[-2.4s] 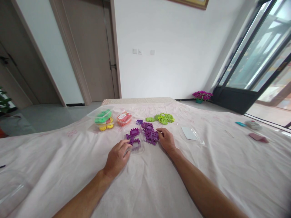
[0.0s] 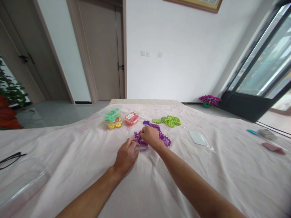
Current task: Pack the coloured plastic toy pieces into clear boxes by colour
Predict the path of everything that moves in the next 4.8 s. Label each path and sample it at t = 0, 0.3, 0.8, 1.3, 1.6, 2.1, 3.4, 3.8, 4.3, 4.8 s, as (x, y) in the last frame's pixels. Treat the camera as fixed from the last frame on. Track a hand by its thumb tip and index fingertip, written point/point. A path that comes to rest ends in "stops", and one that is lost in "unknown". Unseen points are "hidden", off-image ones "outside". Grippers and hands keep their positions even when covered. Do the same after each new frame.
right hand: (144, 134)/(143, 135) (143, 135)/(143, 137) (156, 127)/(154, 126) (160, 135)/(160, 139) (157, 139)/(157, 132) (162, 138)/(162, 139) (166, 133)/(165, 128) (172, 135)/(169, 128) (170, 138)/(166, 130) (158, 139)/(155, 136)

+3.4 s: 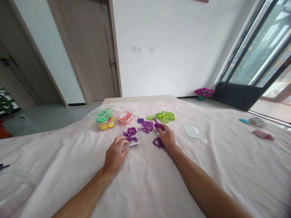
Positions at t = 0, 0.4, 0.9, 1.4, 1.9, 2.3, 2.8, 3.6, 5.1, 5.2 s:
right hand: (160, 129)/(158, 125) (166, 131)/(163, 124) (164, 134)/(160, 126) (151, 136)/(148, 133) stops

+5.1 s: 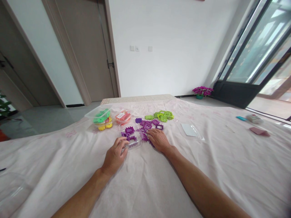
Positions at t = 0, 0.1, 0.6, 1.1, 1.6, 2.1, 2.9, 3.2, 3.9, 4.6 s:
right hand: (148, 135)/(146, 133) (148, 135)/(146, 134) (148, 135)/(146, 133) (148, 136)/(146, 134) (149, 133)/(147, 133) (155, 132)/(154, 132) (154, 131)/(153, 131) (156, 128)/(155, 131) (160, 125)/(160, 132) (158, 128)/(159, 134)

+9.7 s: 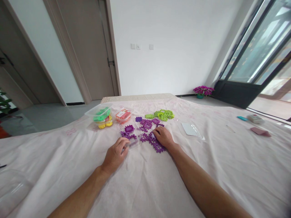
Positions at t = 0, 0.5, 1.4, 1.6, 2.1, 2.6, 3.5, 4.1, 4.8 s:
clear plastic box: (130, 137) (130, 137) (132, 139) (137, 142) (140, 146) (142, 148) (137, 142) stops
purple toothed toy piece: hidden (156, 131) (154, 124) (146, 126) (140, 131) (141, 137) stops
purple lattice toy piece: hidden hidden hidden hidden hidden hidden (155, 137) (154, 139) (150, 128)
left hand: (126, 148)/(131, 144) (126, 148)/(130, 144) (128, 149)/(132, 147) (132, 152)/(135, 151) (136, 158)/(140, 156) (137, 159)/(140, 158) (132, 153)/(136, 150) (131, 150)/(133, 145) (133, 152)/(136, 150)
right hand: (154, 131)/(155, 134) (154, 131)/(154, 134) (155, 125)/(155, 122) (147, 128)/(146, 125) (140, 130)/(138, 127) (142, 138)/(141, 135) (159, 144)/(157, 137) (161, 142)/(157, 139) (157, 126)/(153, 126)

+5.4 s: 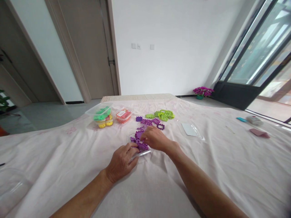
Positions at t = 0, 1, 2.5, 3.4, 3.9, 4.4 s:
purple notched toy piece: hidden (155, 137) (143, 140) (143, 142) (142, 143) (142, 146)
right hand: (145, 139)/(142, 141) (156, 137)/(153, 132) (142, 137)/(141, 138) (146, 145)/(142, 140) (145, 144)/(143, 141) (151, 131)/(147, 129)

